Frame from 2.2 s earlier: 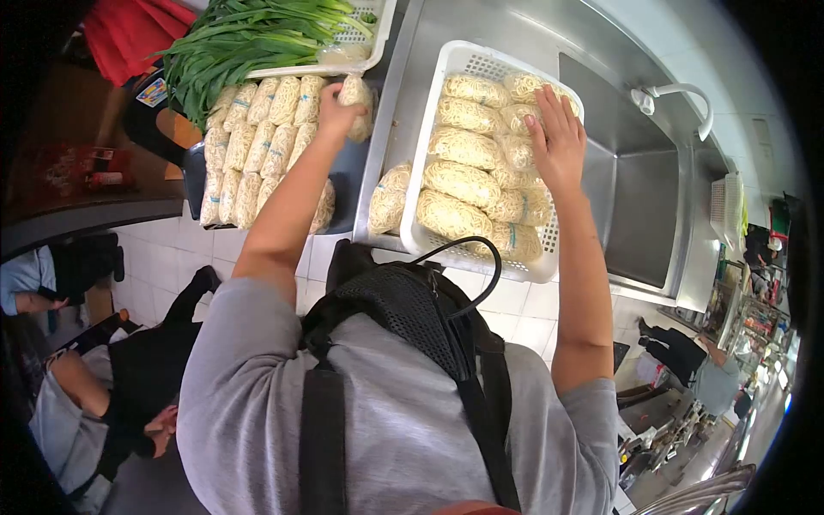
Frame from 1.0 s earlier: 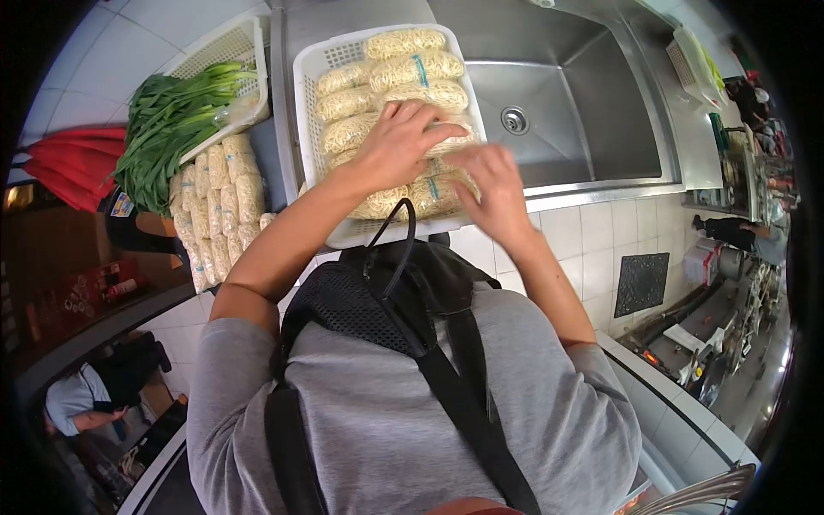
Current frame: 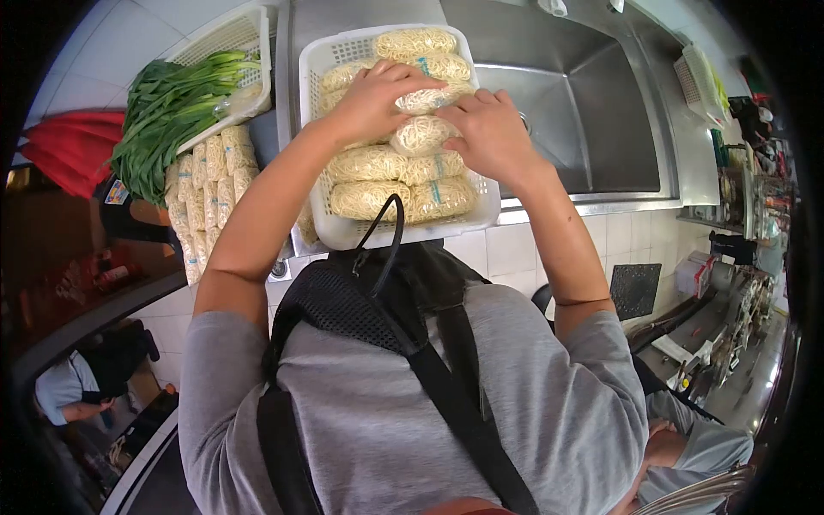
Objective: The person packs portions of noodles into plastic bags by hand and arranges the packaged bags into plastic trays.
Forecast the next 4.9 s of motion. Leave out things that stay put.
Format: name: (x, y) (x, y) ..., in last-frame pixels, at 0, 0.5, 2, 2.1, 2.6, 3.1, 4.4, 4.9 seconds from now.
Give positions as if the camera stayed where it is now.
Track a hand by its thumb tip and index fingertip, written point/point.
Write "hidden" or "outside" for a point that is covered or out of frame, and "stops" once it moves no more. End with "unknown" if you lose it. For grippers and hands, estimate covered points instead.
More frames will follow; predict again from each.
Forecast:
bag of noodles: (424, 135) (423, 134) hidden hidden (440, 125) stops
bag of noodles: (238, 245) (238, 245) (238, 245) (238, 245) (238, 245) (256, 234) (476, 196) (452, 198)
left hand: (408, 117)/(439, 87) (363, 117)/(357, 88) (441, 190)/(471, 141) (447, 190)/(478, 157) (275, 188)/(253, 165) (275, 253)/(251, 248) (445, 205)/(474, 184) (256, 190)/(230, 178)
right hand: (456, 147)/(442, 110) (432, 149)/(409, 87) (450, 205)/(448, 193) (453, 219)/(454, 213) (450, 199)/(449, 185) (452, 204)/(450, 189) (473, 233)/(473, 223) (464, 218)/(463, 205)

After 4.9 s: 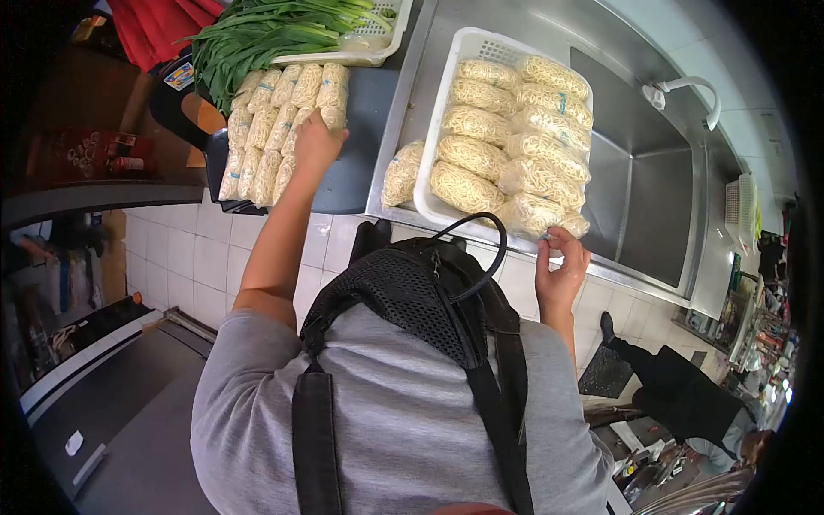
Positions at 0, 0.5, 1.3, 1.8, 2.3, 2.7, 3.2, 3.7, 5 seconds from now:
bag of noodles: (331, 121) (342, 134) (515, 51) (501, 55) stops
bag of noodles: (333, 86) (333, 86) (333, 86) (333, 86) (333, 86) (333, 86) (333, 86) (333, 86) (375, 60)
left hand: (341, 133)/(320, 109) (352, 136)/(342, 122) (500, 60)/(520, 35) (441, 53)/(436, 26) (274, 153)/(268, 135) (277, 196)/(270, 183) (292, 164)/(271, 141) (321, 88)/(303, 75) (375, 59)/(375, 20)
right hand: (546, 242)/(552, 230) (539, 260)/(539, 245) (511, 247)/(510, 229) (502, 247)/(503, 225) (502, 245)/(501, 224) (501, 244)/(499, 224) (500, 243)/(500, 224) (496, 244)/(500, 224) (483, 246)/(480, 224)

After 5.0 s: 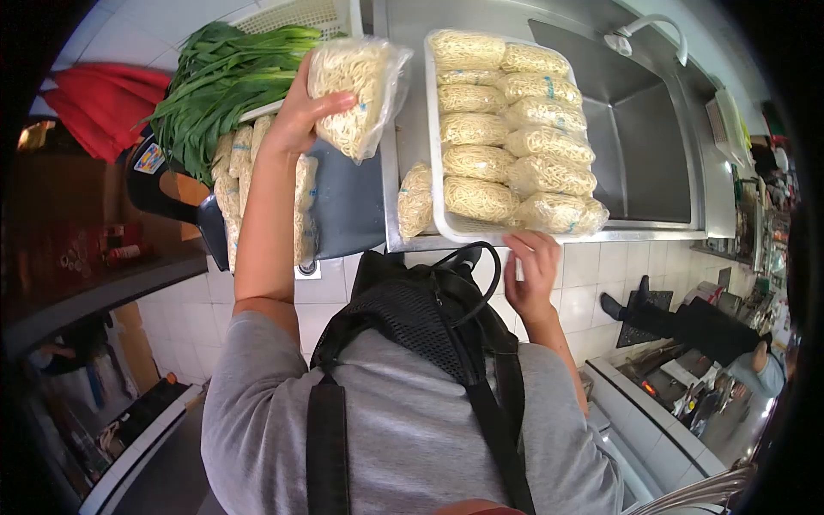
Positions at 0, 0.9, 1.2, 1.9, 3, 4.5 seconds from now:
bag of noodles: (354, 95) (488, 98) (480, 92) stops
bag of noodles: (235, 245) (235, 245) (235, 245) (239, 243) (289, 180) (483, 127)
left hand: (358, 97)/(339, 52) (459, 101)/(497, 44) (463, 108)/(479, 45) (230, 258)/(218, 246) (271, 190)/(283, 156) (306, 237)/(262, 215)
right hand: (515, 255)/(508, 236) (479, 249)/(481, 231) (478, 251)/(475, 228) (475, 239)/(470, 218) stops

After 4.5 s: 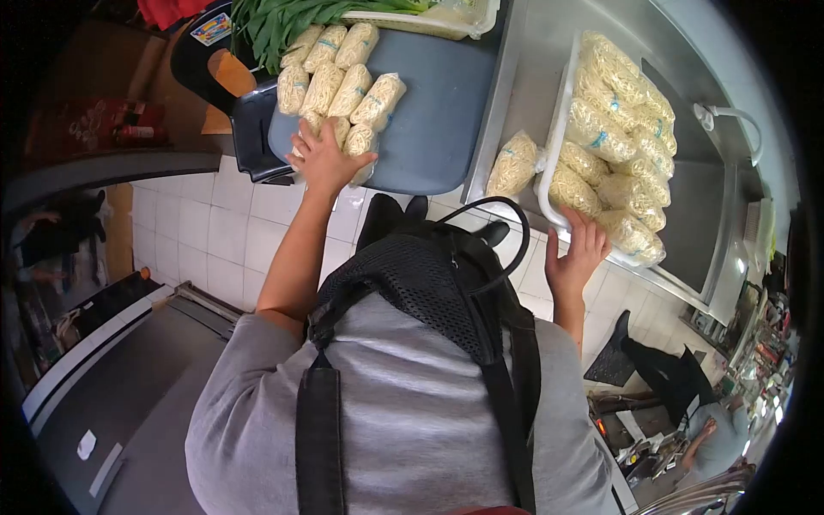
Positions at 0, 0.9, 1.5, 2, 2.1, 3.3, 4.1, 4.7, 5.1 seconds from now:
bunch of three noodle bags: (335, 135) (340, 145) (334, 151) (338, 150) (337, 152) (623, 193) (609, 190) (602, 189) (602, 189)
left hand: (371, 159)/(330, 119) (356, 177)/(341, 130) (347, 168)/(326, 132) (361, 166)/(329, 123) (346, 151)/(316, 119) (613, 197)/(643, 154) (599, 178)/(636, 155) (597, 168)/(611, 155) (599, 155)/(616, 156)
right hand: (555, 229)/(565, 207) (555, 230)/(566, 206) (557, 234)/(566, 208) (448, 197)/(444, 166) (413, 191)/(406, 161) (585, 231)/(597, 206) (572, 236)/(594, 235) (574, 227)/(622, 194) (585, 221)/(625, 192)

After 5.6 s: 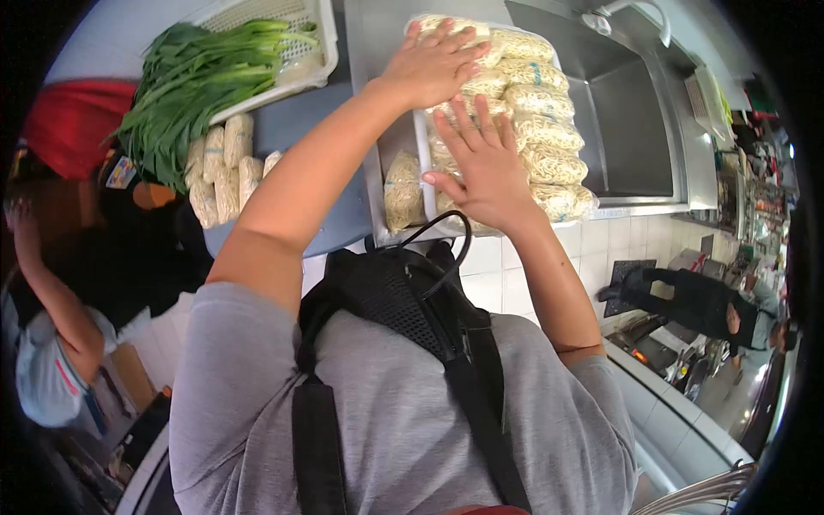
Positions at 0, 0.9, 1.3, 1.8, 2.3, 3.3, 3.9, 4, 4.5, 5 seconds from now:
bunch of three noodle bags: hidden (254, 182) (279, 188) (260, 156) (562, 66) (534, 66) (550, 72) stops
bag of noodles: (203, 203) (203, 203) (203, 203) (203, 203) (203, 203) (203, 203) (229, 210) (259, 203) (463, 107) (561, 149)
left hand: (474, 67)/(485, 45) (284, 195)/(246, 171) (277, 197)/(242, 185) (263, 177)/(232, 147) (570, 71)/(569, 37) (391, 62)/(394, 32) (242, 219)/(221, 213) (267, 223)/(249, 198) (273, 156)/(241, 125) (261, 147)/(228, 143)
right hand: (428, 175)/(443, 113) (406, 211)/(386, 185) (288, 203)/(315, 170) (289, 182)/(307, 135) (584, 132)/(584, 116) (537, 76)/(543, 46) (323, 198)/(289, 181) (329, 212)/(289, 187) (492, 137)/(480, 69) (575, 182)/(575, 122)

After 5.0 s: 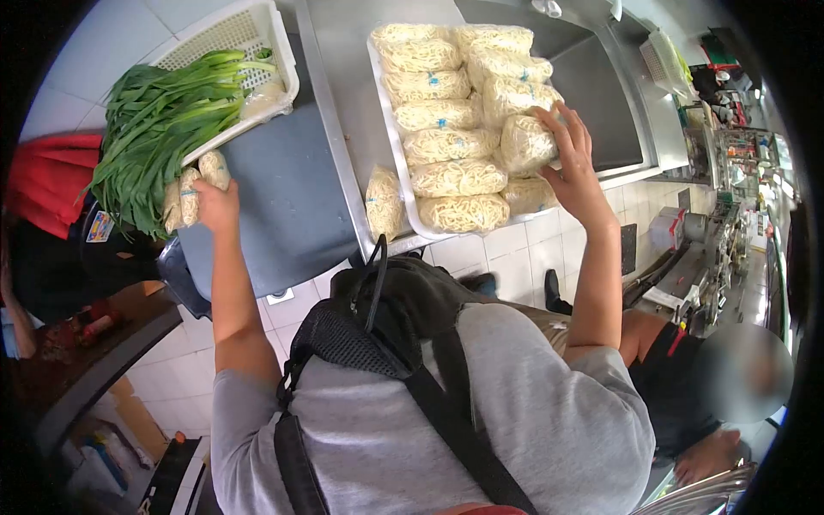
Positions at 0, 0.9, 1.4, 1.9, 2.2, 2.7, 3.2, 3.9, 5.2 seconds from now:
bag of noodles: (215, 170) (556, 180) (533, 185) (533, 185) (533, 185) (533, 185) (533, 185) (533, 185) hidden
pair of noodle bags: (183, 200) (183, 200) (183, 200) (200, 192) (248, 194) (269, 203) (450, 65) (432, 78) (432, 78)
left hand: (235, 181)/(202, 182) (555, 197)/(550, 169) (255, 163)/(244, 157) (218, 196)/(173, 193) (266, 217)/(225, 183) (284, 199)/(249, 178) (458, 97)/(469, 29) (273, 117)/(266, 98) unknown
right hand: (547, 171)/(541, 114) (563, 188)/(577, 153) (560, 165)/(572, 125) (548, 158)/(551, 132) (548, 151)/(542, 128) (554, 152)/(547, 132) (548, 154)/(555, 123) (580, 183)/(586, 160) unknown

